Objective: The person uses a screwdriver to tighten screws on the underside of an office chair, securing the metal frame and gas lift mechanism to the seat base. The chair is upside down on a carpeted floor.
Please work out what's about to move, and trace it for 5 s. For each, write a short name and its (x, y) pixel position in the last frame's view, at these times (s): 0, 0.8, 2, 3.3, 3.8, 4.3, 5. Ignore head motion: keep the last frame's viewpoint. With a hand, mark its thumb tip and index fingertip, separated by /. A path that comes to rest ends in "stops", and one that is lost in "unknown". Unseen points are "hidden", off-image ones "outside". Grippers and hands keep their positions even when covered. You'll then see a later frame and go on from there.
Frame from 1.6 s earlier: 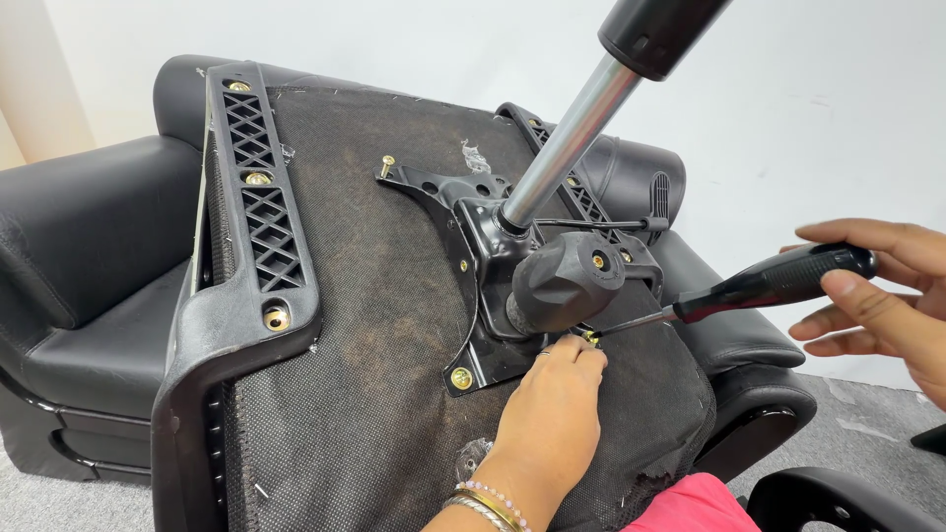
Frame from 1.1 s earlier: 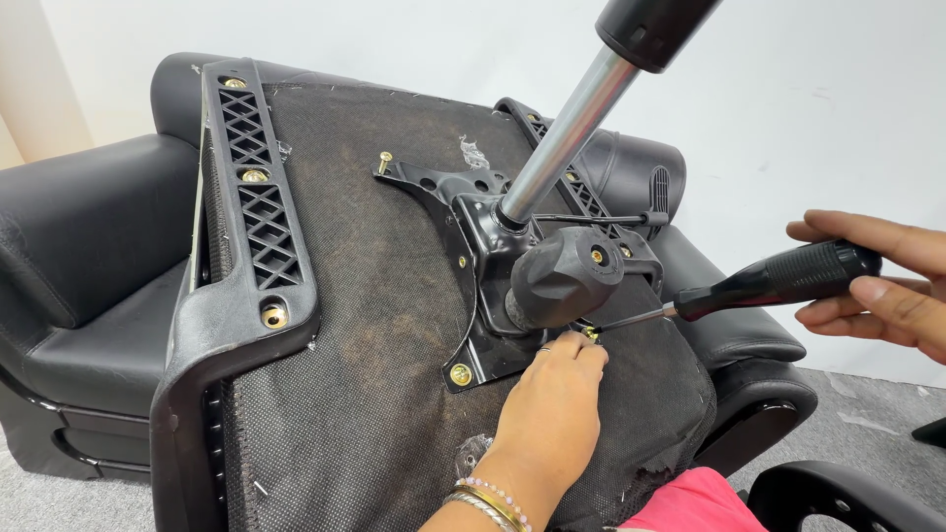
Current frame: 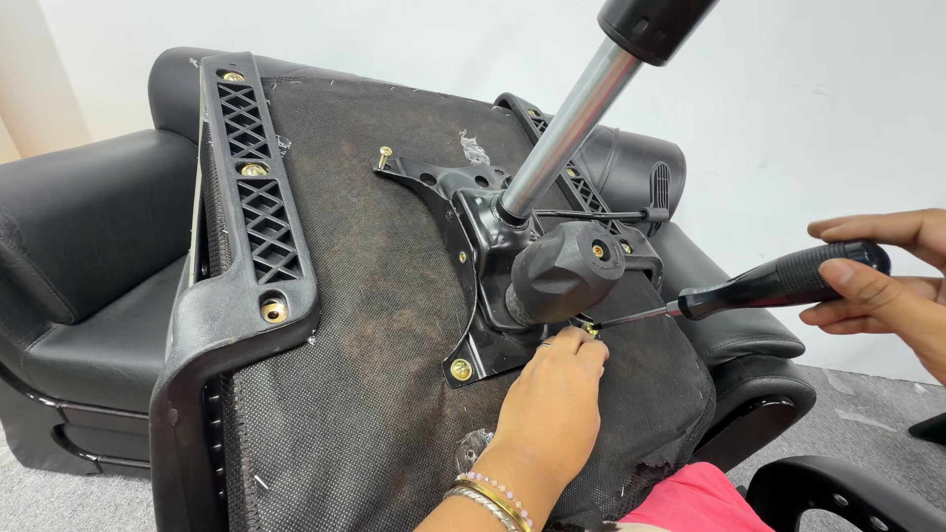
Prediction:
right hand: (843, 257)/(835, 239) (841, 258)/(845, 230) (839, 242)/(843, 229) (840, 258)/(838, 242) (841, 257)/(832, 242) (854, 260)/(813, 222) (856, 259)/(816, 218)

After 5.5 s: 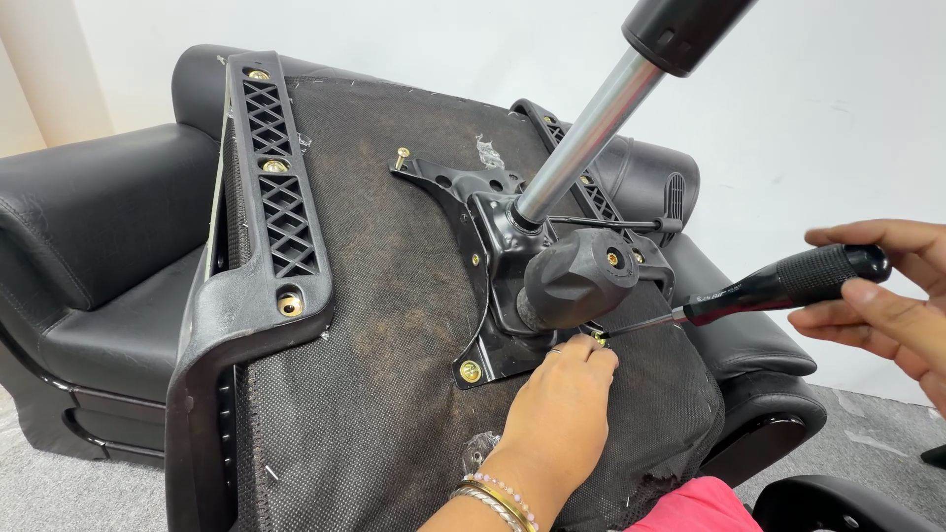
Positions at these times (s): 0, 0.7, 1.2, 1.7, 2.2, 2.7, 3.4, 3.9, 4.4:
right hand: (859, 271)/(836, 240) (867, 287)/(816, 239) (849, 266)/(823, 248) (850, 278)/(841, 257) (855, 281)/(823, 231) (843, 280)/(837, 243) (846, 273)/(834, 250) (870, 278)/(828, 222) (842, 271)/(826, 253)

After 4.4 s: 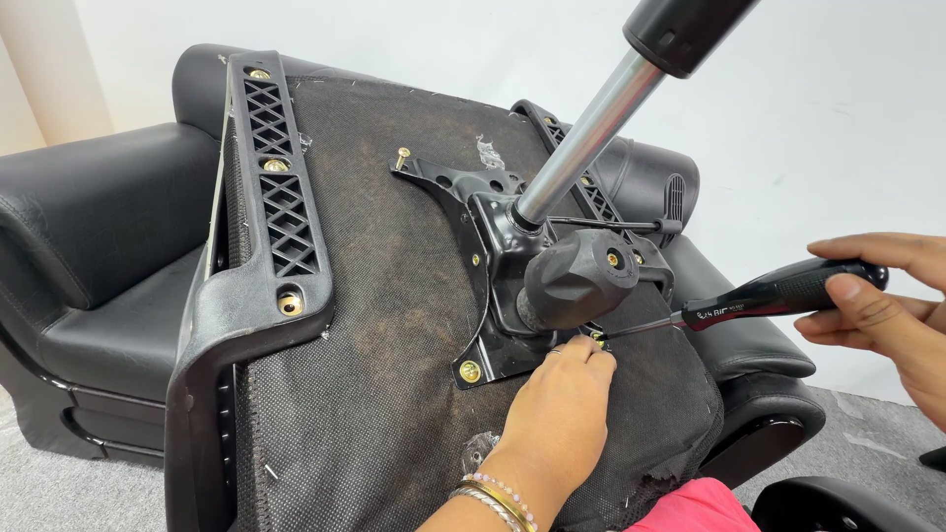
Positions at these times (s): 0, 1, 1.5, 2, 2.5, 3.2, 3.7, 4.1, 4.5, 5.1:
black-handled screwdriver: (757, 299) (753, 293) (754, 300) (756, 293) (752, 293) (750, 309) (747, 298) (745, 297) (741, 290) (730, 294)
left hand: (589, 401)/(605, 367) (589, 401)/(604, 365) (589, 398)/(605, 365) (590, 399)/(607, 367) (589, 400)/(607, 364) (587, 404)/(605, 369) (588, 404)/(608, 370) (587, 405)/(607, 367) (589, 404)/(607, 366) (605, 365)/(601, 353)
right hand: (842, 274)/(826, 256) (862, 278)/(829, 235) (843, 270)/(843, 249) (871, 281)/(834, 233) (850, 277)/(831, 237) (821, 276)/(859, 266) (846, 280)/(817, 221) (806, 281)/(809, 246) (800, 261)/(811, 238) (791, 284)/(764, 229)

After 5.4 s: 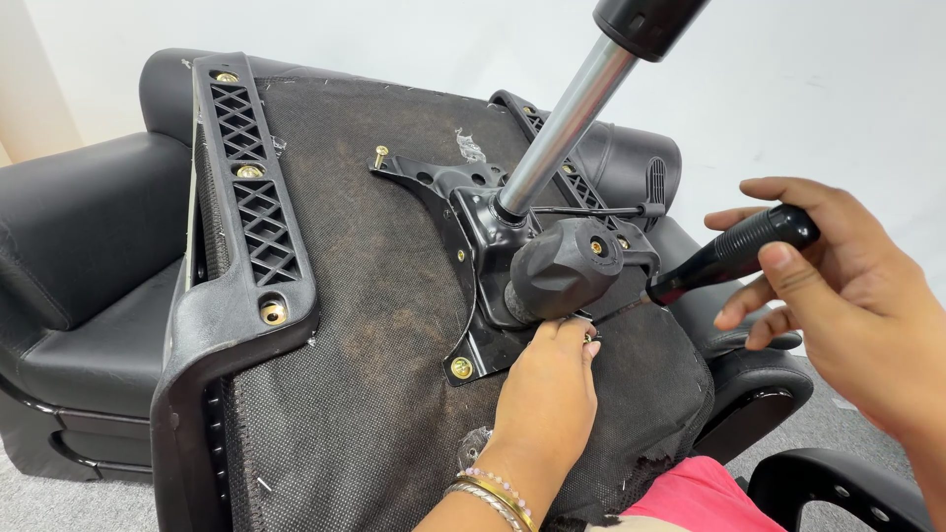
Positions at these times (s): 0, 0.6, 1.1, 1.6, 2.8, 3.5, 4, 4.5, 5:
right hand: (772, 243)/(751, 189) (750, 215)/(763, 183) (770, 204)/(777, 188) (794, 214)/(757, 207) (706, 248)/(728, 245) (772, 231)/(768, 213) (778, 187)/(766, 178) (750, 232)/(744, 193) (745, 215)/(755, 189)

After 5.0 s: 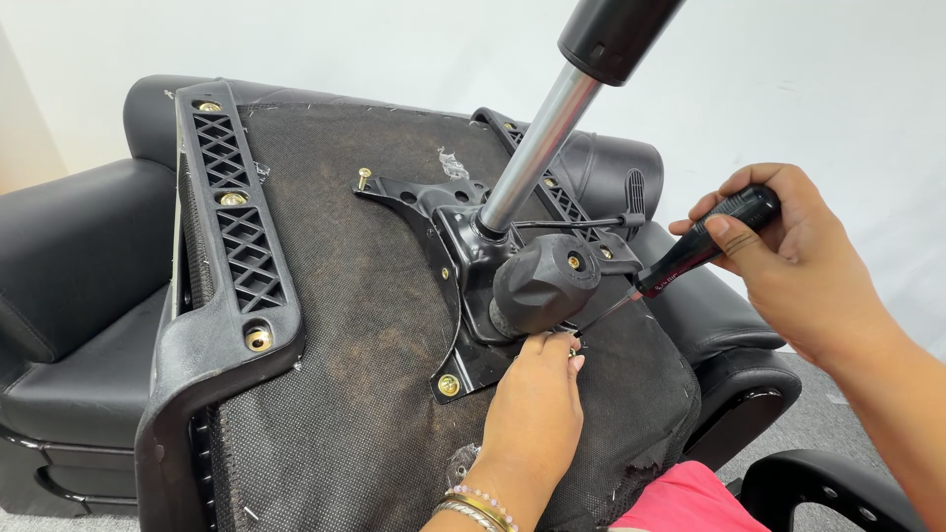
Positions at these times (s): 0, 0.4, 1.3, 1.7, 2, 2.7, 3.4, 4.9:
black-handled screwdriver: (687, 253) (695, 261) (693, 255) (697, 255) (692, 256) (684, 262) (688, 263) (683, 271)
right hand: (717, 222)/(725, 196) (720, 220)/(744, 199) (739, 241)/(724, 198) (730, 225)/(741, 204) (731, 240)/(720, 202) (728, 267)/(702, 237) (707, 264)/(718, 218) (695, 293)/(678, 262)

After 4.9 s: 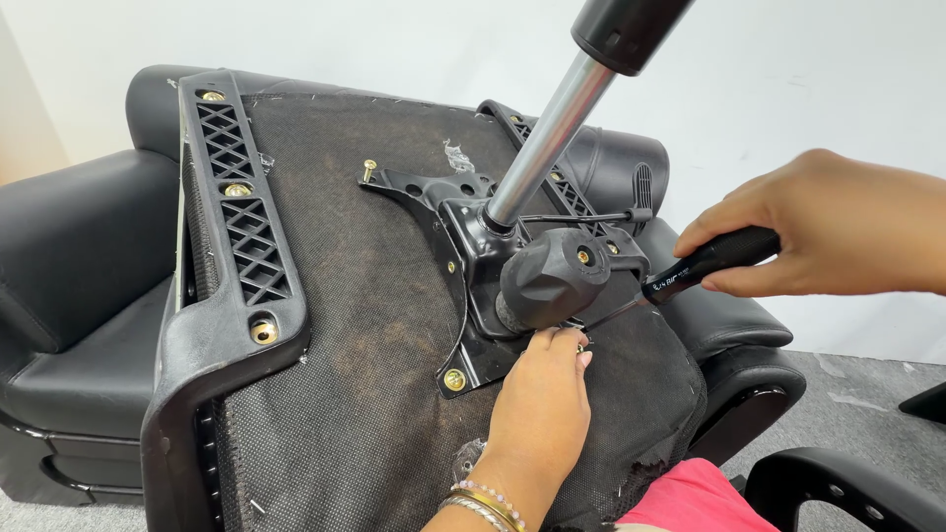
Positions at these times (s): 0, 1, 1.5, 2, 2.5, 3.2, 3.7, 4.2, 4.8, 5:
black-handled screwdriver: (695, 267) (674, 271) (674, 268) (676, 269) (672, 261) (699, 285) (767, 273) (806, 281) (591, 282) (518, 289)
gold screw: (581, 349) (579, 351) (585, 351) (583, 347) (585, 349) (582, 352) (582, 359) (421, 276) (264, 320) (276, 335)
left hand: (585, 355)/(580, 343) (583, 359)/(577, 346) (589, 358)/(583, 344) (587, 356)/(581, 343) (589, 356)/(584, 346) (587, 358)/(582, 345) (590, 362)/(588, 357) (437, 282)/(429, 271) (267, 332)/(267, 306) (262, 327)/(270, 324)
right hand: (706, 289)/(689, 258) (694, 288)/(724, 273) (691, 280)/(708, 252) (708, 287)/(716, 275) (688, 282)/(709, 264) (700, 279)/(771, 291) (781, 290)/(827, 283) (822, 325)/(838, 322) (648, 318)/(656, 290) (536, 313)/(557, 295)

